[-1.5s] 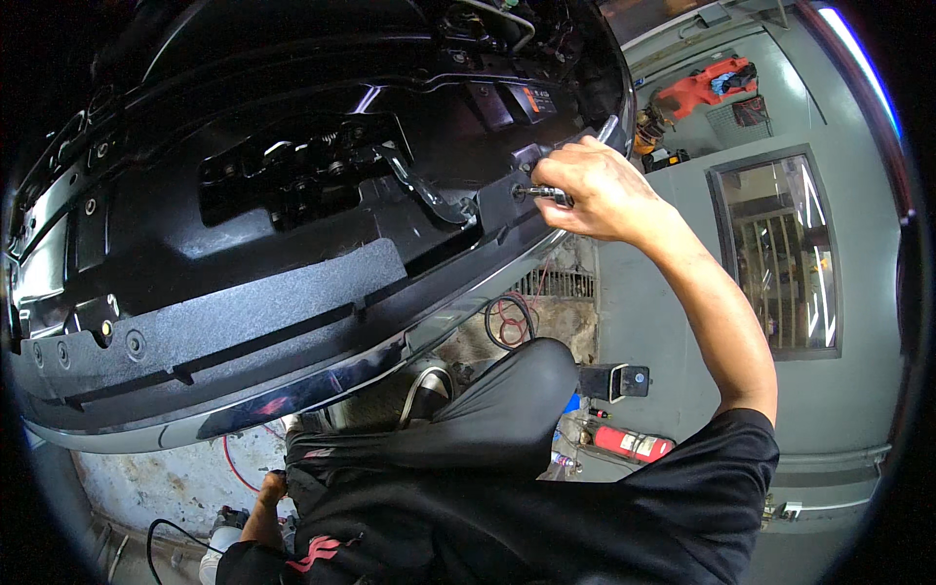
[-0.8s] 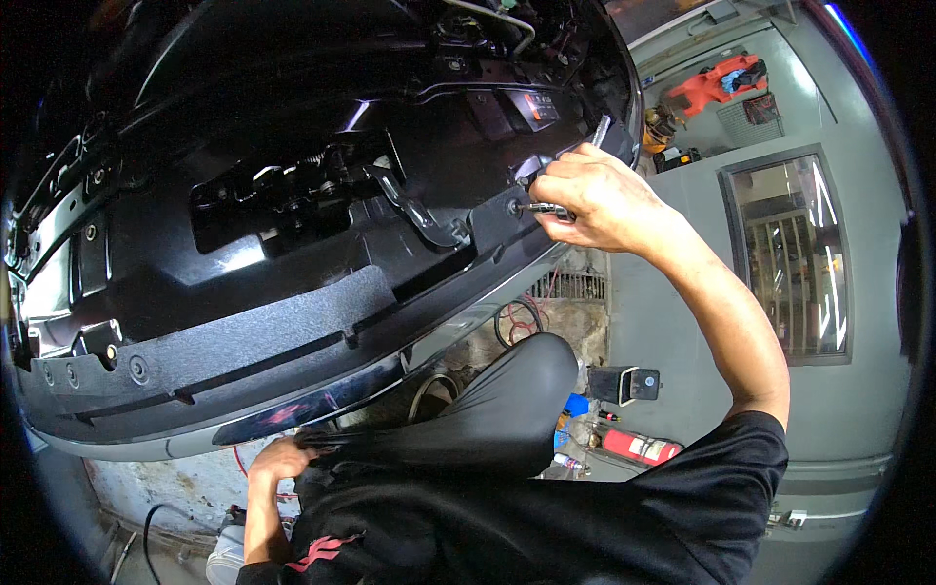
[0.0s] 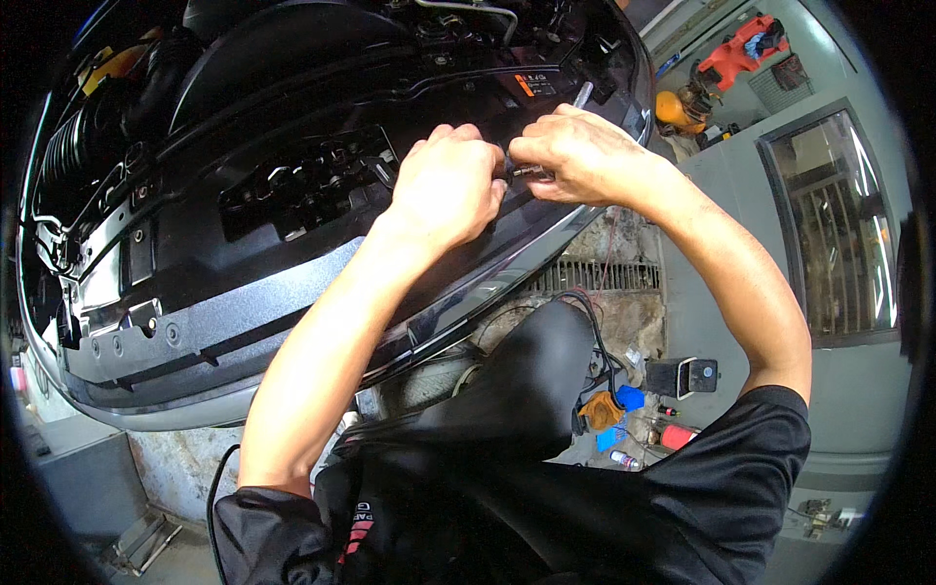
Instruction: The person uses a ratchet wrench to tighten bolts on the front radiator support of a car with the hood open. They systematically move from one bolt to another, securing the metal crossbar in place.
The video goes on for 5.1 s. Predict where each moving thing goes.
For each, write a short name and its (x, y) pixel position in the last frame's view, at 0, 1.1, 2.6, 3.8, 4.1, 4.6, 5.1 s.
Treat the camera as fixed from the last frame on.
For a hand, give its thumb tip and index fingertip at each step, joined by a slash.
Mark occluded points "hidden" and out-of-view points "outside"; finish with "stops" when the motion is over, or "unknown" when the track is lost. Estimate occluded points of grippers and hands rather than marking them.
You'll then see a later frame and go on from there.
chrome ratchet wrench with extension: (559, 140) (567, 91) (548, 81) (592, 187) (578, 175) (553, 142) (547, 160)
left hand: (497, 185)/(491, 170) (502, 180)/(499, 169) (529, 408)/(526, 394) (531, 162)/(526, 144) (528, 165)/(523, 150) (499, 168)/(493, 150) (507, 171)/(501, 156)
right hand: (533, 184)/(534, 162) (539, 168)/(533, 152) (557, 157)/(544, 148) (553, 178)/(536, 129) (603, 221)/(590, 209) (582, 153)/(585, 139) (578, 187)/(578, 176)

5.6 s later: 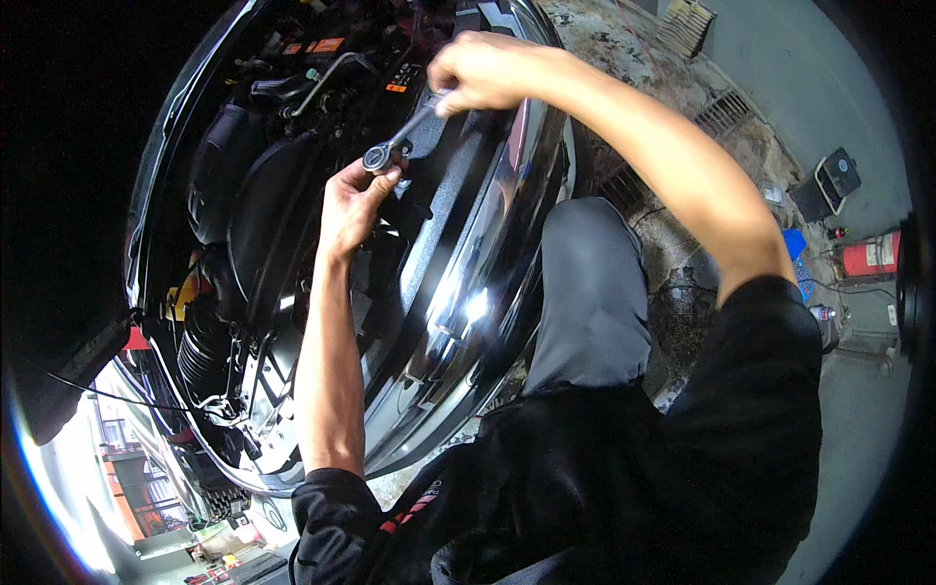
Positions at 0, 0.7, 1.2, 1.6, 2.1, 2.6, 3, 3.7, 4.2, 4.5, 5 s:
chrome ratchet wrench with extension: (414, 124) (396, 113) (433, 144) (398, 125) (400, 153) (413, 81) (468, 81) (441, 47) (449, 64) (449, 64) (418, 27)
left hand: (399, 171)/(400, 161) (407, 174)/(404, 166) (413, 170)/(413, 163) (403, 173)/(399, 164) (414, 174)/(411, 169) (301, 219)/(282, 191) (279, 394)/(254, 353) (344, 408)/(332, 382) (529, 440)/(525, 434) (528, 386)/(525, 376) (555, 377)/(556, 366)
right hand: (444, 117)/(448, 96) (409, 92)/(400, 88) (468, 141)/(496, 124) (421, 108)/(421, 88) (397, 165)/(435, 136) (412, 182)/(404, 168) (412, 174)/(418, 159) (452, 57)/(442, 52) (456, 75)/(451, 67) (457, 77)/(455, 67) (465, 77)/(445, 73)

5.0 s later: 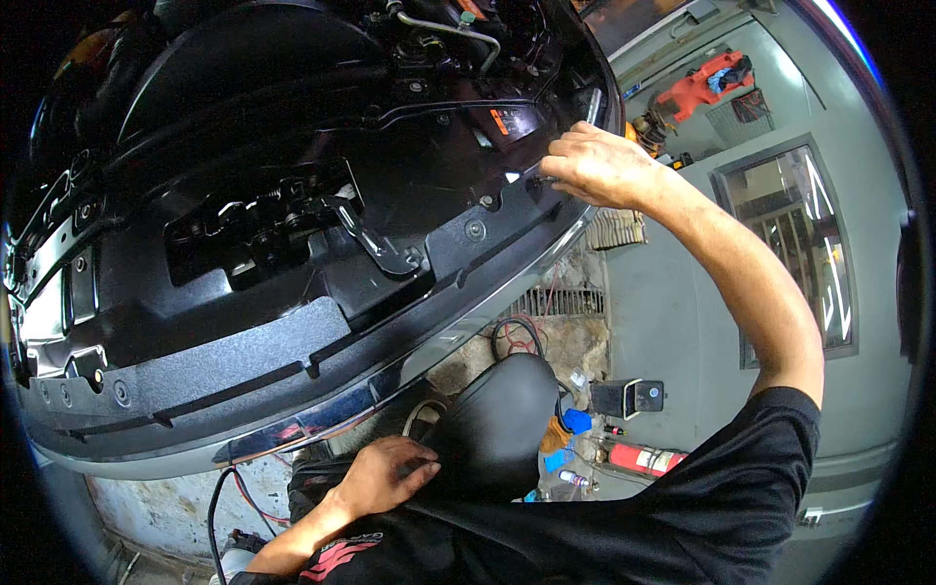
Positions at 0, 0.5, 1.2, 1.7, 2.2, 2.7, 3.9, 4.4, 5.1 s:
chrome ratchet wrench with extension: (588, 126) (581, 112) (618, 231) (612, 234) (585, 215) (571, 192) (555, 198) (532, 109) (546, 190)
left hand: (434, 472)/(433, 460) (462, 456)/(460, 446) (497, 452)/(497, 442) (570, 305)/(563, 291) (537, 182)/(532, 162) (528, 181)/(520, 164) (535, 171)/(528, 161) (537, 171)/(529, 163) (525, 173)/(524, 164)
right hand: (560, 189)/(553, 170) (581, 182)/(567, 169) (572, 187)/(571, 183) (559, 178)/(560, 175) (538, 180)/(543, 181) (582, 233)/(582, 232) (566, 241)/(571, 258) (539, 90)/(522, 72) (554, 246)/(567, 266)

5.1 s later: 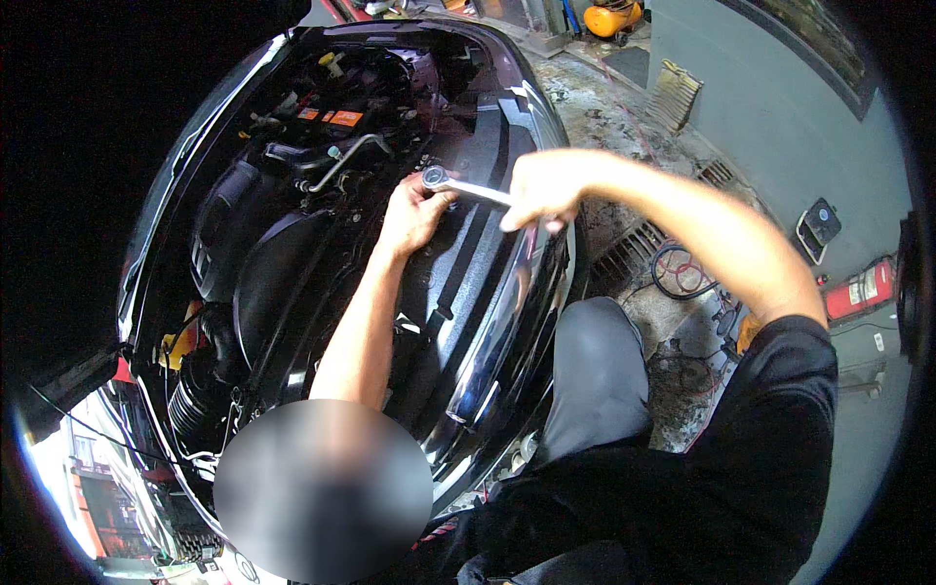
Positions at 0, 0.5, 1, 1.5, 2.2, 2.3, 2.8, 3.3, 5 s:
chrome ratchet wrench with extension: (477, 192) (415, 162) (486, 201) (424, 159) (499, 196) (498, 174) (443, 150) (501, 173) (501, 169)
left hand: (459, 194)/(458, 185) (467, 195)/(467, 180) (465, 186)/(465, 175) (471, 187)/(469, 176) (480, 180)/(467, 159) (483, 186)/(462, 152) (472, 186)/(471, 182) (480, 181)/(469, 160) (486, 182)/(482, 160)
right hand: (510, 227)/(544, 225) (398, 146)/(375, 153) (497, 235)/(538, 244) (409, 141)/(394, 143) (512, 234)/(549, 243) (534, 194)/(559, 189) (459, 129)/(451, 124) (533, 200)/(561, 194) (530, 190)/(545, 178)

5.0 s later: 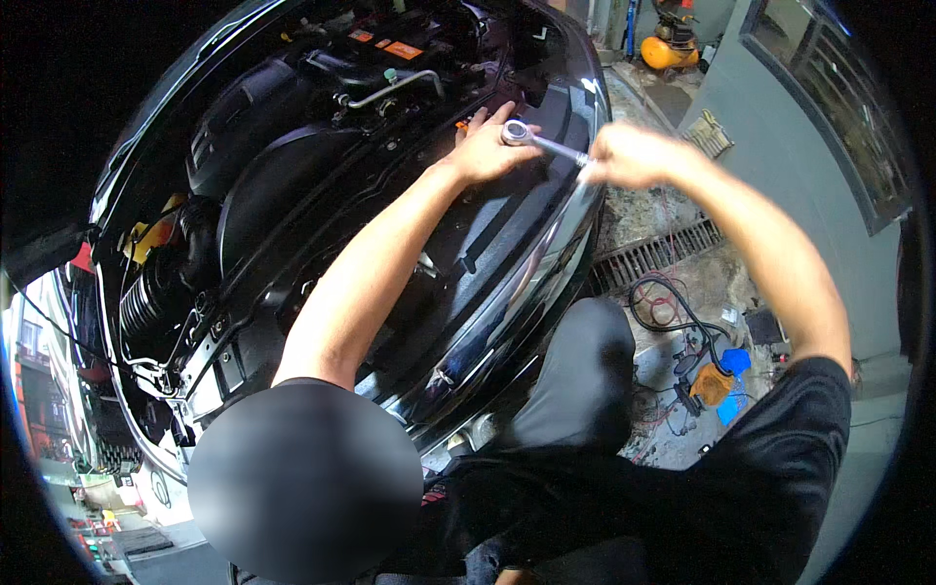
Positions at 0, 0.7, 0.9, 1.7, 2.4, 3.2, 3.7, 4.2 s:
chrome ratchet wrench with extension: (556, 148) (498, 110) (546, 133) (494, 116) (501, 140) (521, 135) (526, 136) (523, 76)
left hand: (536, 154)/(535, 134) (523, 159)/(534, 133) (525, 153)/(529, 123) (527, 159)/(531, 129) (521, 169)/(507, 125) (430, 506)/(438, 498) (362, 360)/(364, 328) (626, 379)/(626, 361)
right hand: (581, 176)/(596, 171) (520, 94)/(507, 86) (572, 150)/(584, 143) (517, 100)/(509, 89) (481, 158)/(485, 133) (509, 151)/(527, 141) (514, 155)/(521, 140) (503, 99)/(519, 89)

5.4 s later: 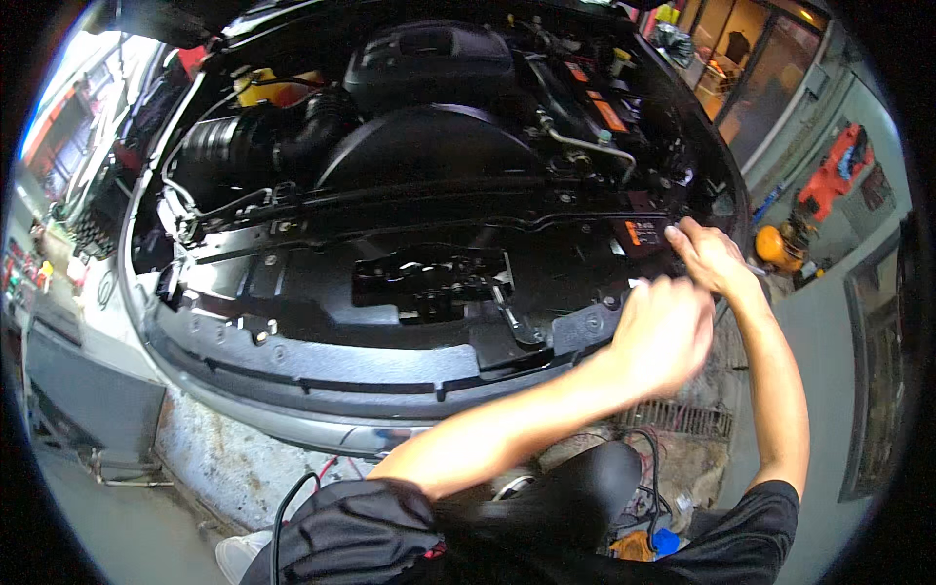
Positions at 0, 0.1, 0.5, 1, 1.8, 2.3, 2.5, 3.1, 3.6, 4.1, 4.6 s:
chrome ratchet wrench with extension: hidden hidden hidden (722, 270) (704, 294) (714, 240) (697, 222) (713, 285) (695, 220) (719, 279) (703, 224)
left hand: (699, 323)/(695, 316) (679, 275)/(677, 266) (672, 256)/(671, 251) (694, 271)/(687, 254) (694, 269)/(690, 259) (699, 274)/(693, 267) (693, 271)/(689, 261) (693, 266)/(688, 255) (691, 270)/(689, 256) (698, 269)/(692, 258) (692, 271)/(687, 264)
right hand: (670, 230)/(684, 239) (674, 222)/(681, 226) (673, 208)/(692, 200) (736, 292)/(736, 282) (699, 344)/(720, 298) (729, 225)/(719, 211) (707, 204)/(697, 185) (714, 332)/(719, 316) (701, 202)/(690, 181) (720, 311)/(740, 334) (717, 205)/(705, 186)

